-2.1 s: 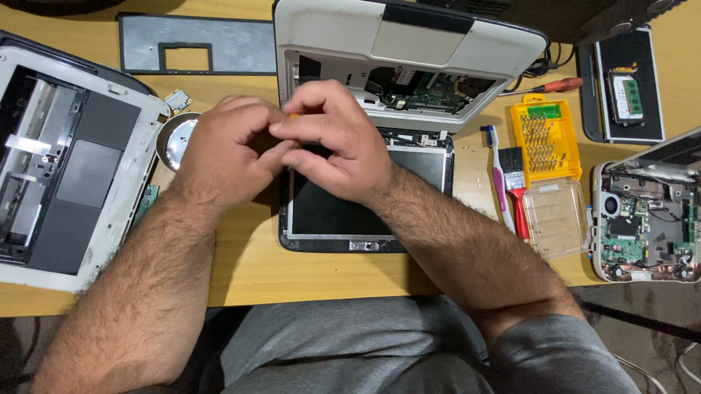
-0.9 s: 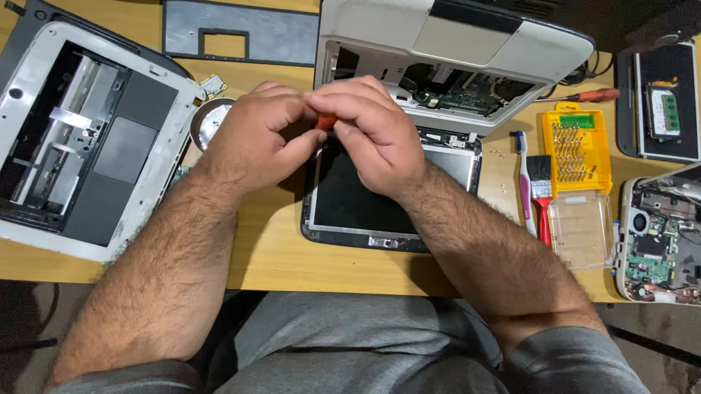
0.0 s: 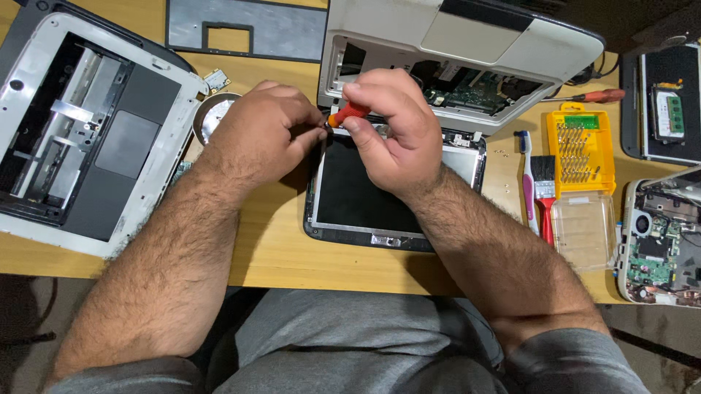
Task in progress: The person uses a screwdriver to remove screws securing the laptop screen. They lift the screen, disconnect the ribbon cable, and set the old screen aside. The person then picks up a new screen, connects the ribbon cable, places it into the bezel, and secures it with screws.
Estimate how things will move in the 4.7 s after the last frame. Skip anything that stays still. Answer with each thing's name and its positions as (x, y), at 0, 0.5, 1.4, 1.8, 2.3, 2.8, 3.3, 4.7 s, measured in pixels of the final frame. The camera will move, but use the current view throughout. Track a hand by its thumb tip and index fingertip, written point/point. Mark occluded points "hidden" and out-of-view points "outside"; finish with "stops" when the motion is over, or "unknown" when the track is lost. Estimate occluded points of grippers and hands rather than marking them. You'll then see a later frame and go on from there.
orange-red precision screwdriver: (346, 114) (339, 141) hidden hidden hidden hidden (548, 202) (324, 222)
left hand: (324, 136)/(319, 125) (336, 149)/(332, 142) (329, 138)/(327, 130) (330, 140)/(333, 134) (353, 143)/(358, 135) (347, 147)/(347, 147) (347, 149)/(347, 143) (307, 237)/(299, 222)
right hand: (349, 117)/(347, 90) (339, 143)/(331, 134) (344, 131)/(337, 126) (348, 139)/(347, 132) (516, 183)/(521, 183) (507, 189)/(528, 192) (532, 194)/(530, 179) (321, 229)/(314, 212)

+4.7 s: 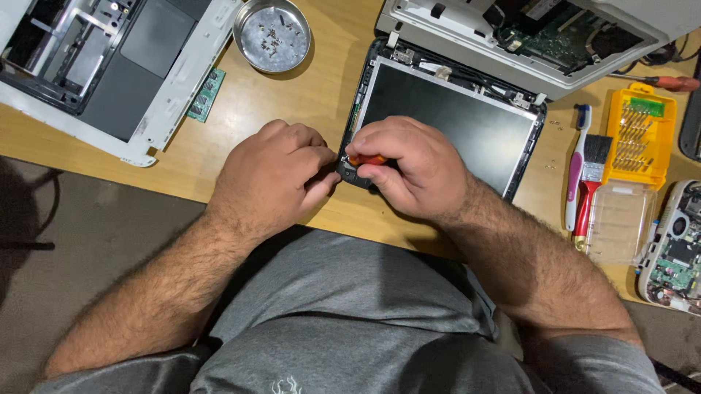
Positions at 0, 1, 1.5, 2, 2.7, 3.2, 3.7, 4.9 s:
left hand: (335, 180)/(329, 162) (336, 181)/(331, 155) (363, 162)/(359, 161) (349, 158)/(360, 144) (355, 164)/(365, 162) (355, 166)/(356, 145) (325, 137)/(325, 110) (329, 131)/(335, 123)
right hand: (361, 167)/(355, 147) (376, 154)/(353, 156) (377, 172)/(347, 162) (379, 154)/(347, 154) (377, 155)/(348, 153) (377, 153)/(351, 145) (372, 149)/(348, 131) (374, 155)/(349, 141)

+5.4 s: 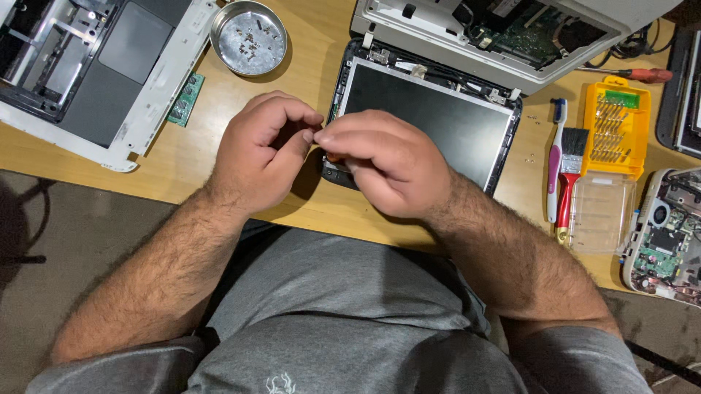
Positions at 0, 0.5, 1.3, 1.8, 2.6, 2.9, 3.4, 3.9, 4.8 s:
orange-red precision screwdriver: (334, 156) (342, 150) hidden hidden hidden (570, 154) (556, 150) (591, 184) (495, 205)
left hand: (308, 131)/(315, 122) (305, 150)/(329, 130) (335, 132)/(337, 127) (433, 77)/(426, 81) (431, 95)/(434, 93) (432, 100)/(431, 102) (431, 100)/(429, 102) (407, 135)/(425, 84) (380, 186)/(438, 87)
right hand: (351, 151)/(324, 143) (374, 144)/(345, 140) (429, 136)/(415, 127) (455, 68)/(454, 61) (616, 105)/(603, 112) (548, 147)/(547, 147) (542, 147)/(539, 156) (571, 173)/(563, 160) (470, 201)/(482, 173)

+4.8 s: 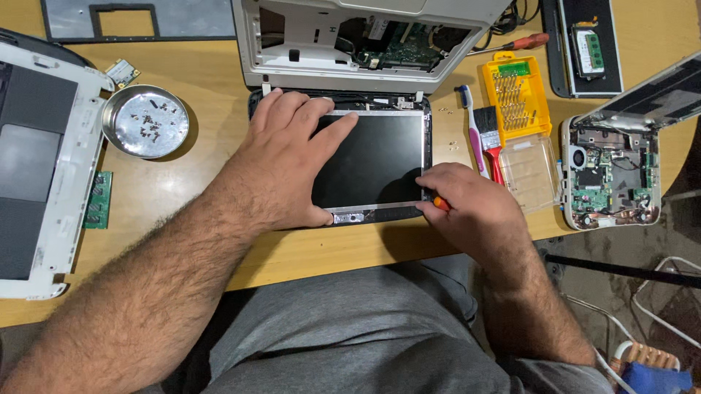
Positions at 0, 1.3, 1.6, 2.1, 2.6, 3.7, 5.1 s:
orange-red precision screwdriver: (440, 202) hidden hidden hidden (527, 170) (519, 189) hidden
silver-edged LCD panel: (348, 162) (358, 165) (359, 166) (376, 150) (402, 106) (410, 106) (405, 197)
display ribbon cable: hidden hidden hidden (380, 201) (380, 201) (373, 150) (347, 127)
left hand: (331, 221)/(351, 118) (326, 225)/(359, 121) (344, 213)/(355, 104) (213, 73)/(305, 43) (307, 108)/(321, 95) (349, 118)/(333, 127) (314, 133)/(339, 120)
right hand: (418, 206)/(419, 178) (421, 214)/(409, 186) (437, 188)/(433, 190) (481, 160)/(477, 169) (496, 153)/(509, 148) (494, 172)/(507, 179) (502, 216)/(509, 229)

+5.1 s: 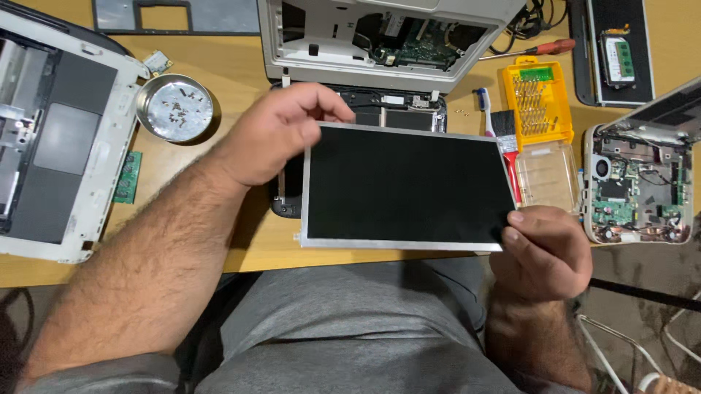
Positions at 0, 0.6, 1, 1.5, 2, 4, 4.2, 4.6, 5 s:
silver-edged LCD panel: (403, 188) (392, 189) (387, 187) (376, 177) outside outside outside outside outside
left hand: (323, 125)/(348, 115) (356, 178)/(361, 126) (335, 141)/(332, 150) (287, 127)/(286, 146) outside outside outside outside outside
right hand: (508, 220)/(514, 233) (474, 212)/(485, 226) (468, 201)/(487, 186) (433, 223)/(415, 217) (409, 218)/(409, 213) (408, 227)/(411, 221) stops

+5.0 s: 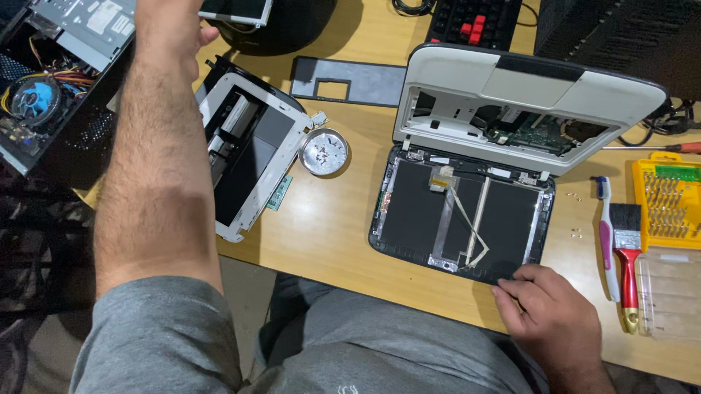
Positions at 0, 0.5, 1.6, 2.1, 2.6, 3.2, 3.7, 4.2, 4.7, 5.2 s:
silver-edged LCD panel: (235, 9) outside outside outside outside hidden hidden hidden hidden hidden
white netbook with black display lid: (476, 159) (476, 159) (488, 149) (482, 149) (483, 161) (483, 161) (488, 160) (480, 154) (467, 157) (421, 151)
left hand: outside (332, 104)/(311, 33) (407, 102)/(421, 94) (403, 99)/(412, 89) (407, 107)/(415, 102) (406, 120)/(409, 104) (412, 120)/(411, 88) (405, 121)/(407, 84) (393, 125)/(395, 98) (352, 123)/(357, 117)
right hand: (501, 284)/(503, 285) (497, 285)/(503, 279) (507, 282)/(511, 282) (513, 283)/(517, 279) (510, 288)/(512, 289) (511, 304)/(532, 314) (586, 310)/(569, 313) outside outside outside

